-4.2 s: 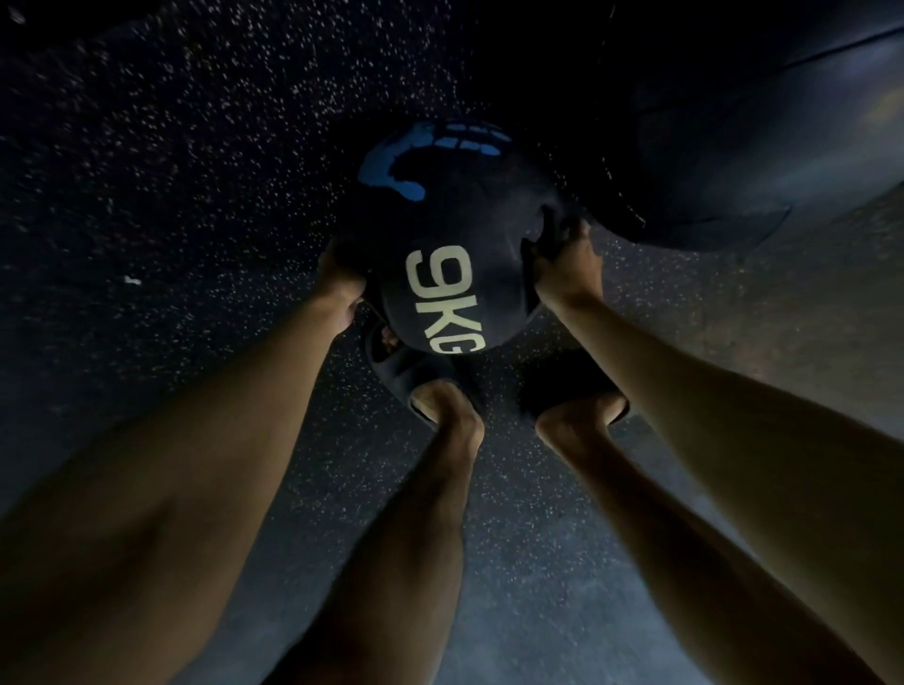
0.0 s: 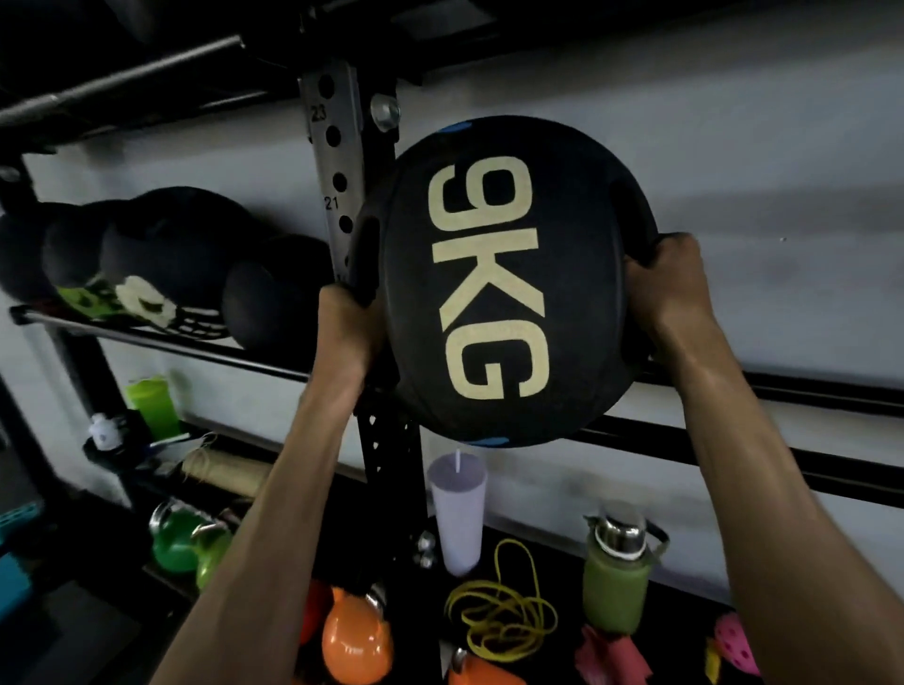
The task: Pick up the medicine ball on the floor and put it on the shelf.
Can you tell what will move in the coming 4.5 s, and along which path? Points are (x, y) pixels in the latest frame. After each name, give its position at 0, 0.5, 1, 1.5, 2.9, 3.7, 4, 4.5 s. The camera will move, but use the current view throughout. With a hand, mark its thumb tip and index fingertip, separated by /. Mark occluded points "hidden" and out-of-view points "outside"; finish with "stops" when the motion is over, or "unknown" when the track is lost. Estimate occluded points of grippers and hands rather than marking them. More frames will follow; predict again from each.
black 9KG medicine ball with handles: (506, 280) (512, 270) (520, 282) (526, 279) hidden hidden hidden hidden
left hand: (377, 277)/(388, 293) (400, 281)/(409, 282) (413, 280)/(417, 289) (426, 258)/(427, 271) unknown
right hand: (621, 263)/(640, 278) (589, 252)/(586, 264) (593, 271)/(584, 282) (614, 286)/(596, 298) unknown

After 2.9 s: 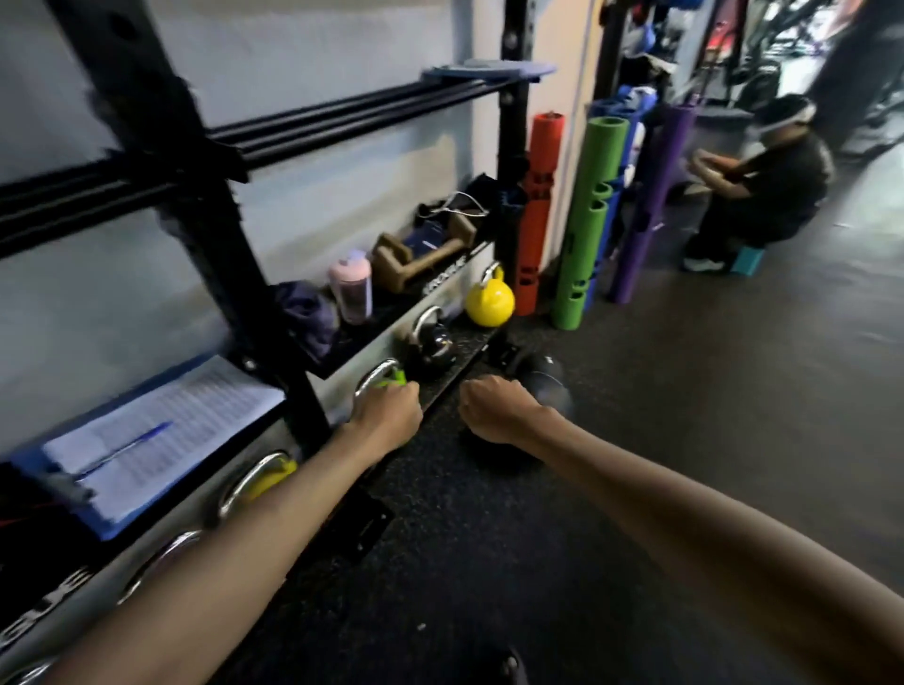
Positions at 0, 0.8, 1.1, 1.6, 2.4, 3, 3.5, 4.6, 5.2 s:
large black 4KG medicine ball with orange tab: (534, 407) (534, 407) (534, 407) (534, 407) (534, 407) (531, 405) (554, 372) (616, 203) outside
left hand: (415, 397)/(408, 398) (580, 396)/(573, 400) (580, 364)/(572, 370) (561, 366)/(555, 373) (503, 413)/(502, 427) (495, 411)/(505, 413) (505, 367)/(518, 381) (598, 181)/(587, 197) outside
right hand: (465, 403)/(472, 408) (619, 392)/(619, 403) (610, 358)/(611, 369) (585, 354)/(586, 362) (562, 382)/(569, 395) (559, 384)/(555, 395) (588, 347)/(585, 364) (632, 167)/(598, 193) outside

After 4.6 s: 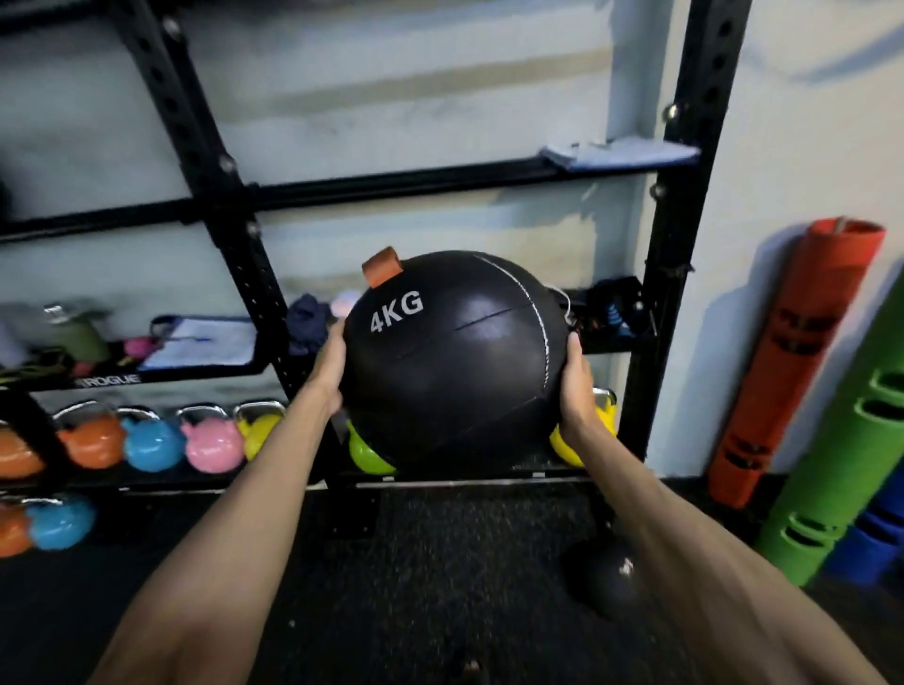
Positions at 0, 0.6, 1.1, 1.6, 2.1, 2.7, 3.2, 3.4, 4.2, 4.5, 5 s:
large black 4KG medicine ball with orange tab: (455, 364) outside outside outside outside outside outside outside hidden hidden hidden
left hand: (360, 315)/(388, 332) outside outside outside outside outside outside outside (603, 263)/(615, 244) (609, 366)/(617, 359) (625, 478)/(630, 471)
right hand: (567, 335)/(546, 351) outside outside outside outside outside outside outside (620, 322)/(629, 330) (625, 390)/(629, 402) (648, 493)/(649, 504)

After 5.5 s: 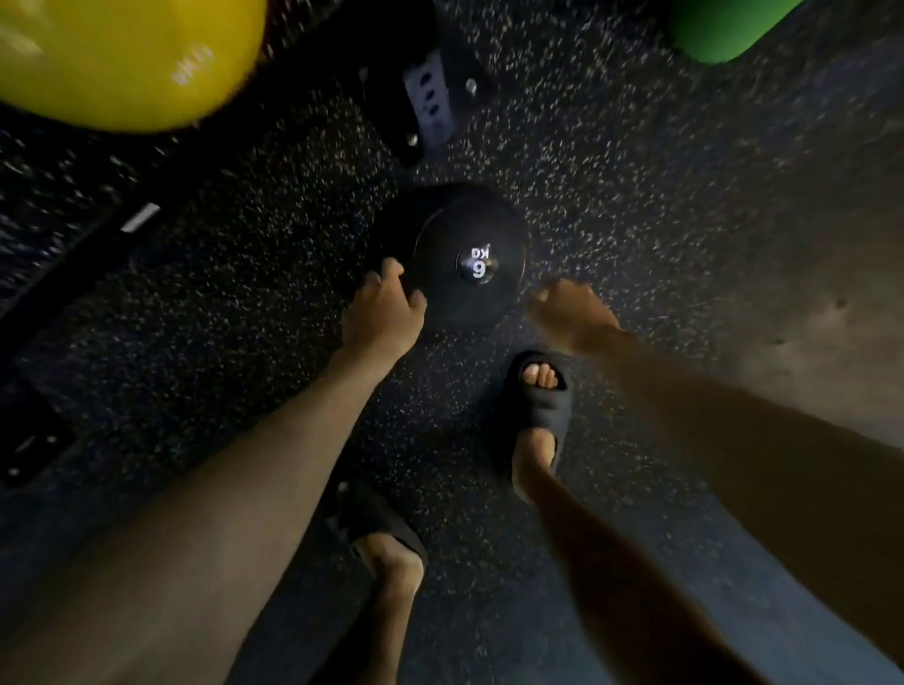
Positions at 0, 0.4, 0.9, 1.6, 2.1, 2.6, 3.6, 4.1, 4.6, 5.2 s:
small black 6KG medicine ball: (459, 256) (458, 254) (464, 315) outside hidden hidden hidden hidden hidden hidden
left hand: (414, 288)/(399, 272) (386, 229)/(391, 248) (392, 290)/(414, 294) unknown
right hand: (537, 297)/(540, 309) (522, 214)/(505, 245) (522, 273)/(514, 292) unknown

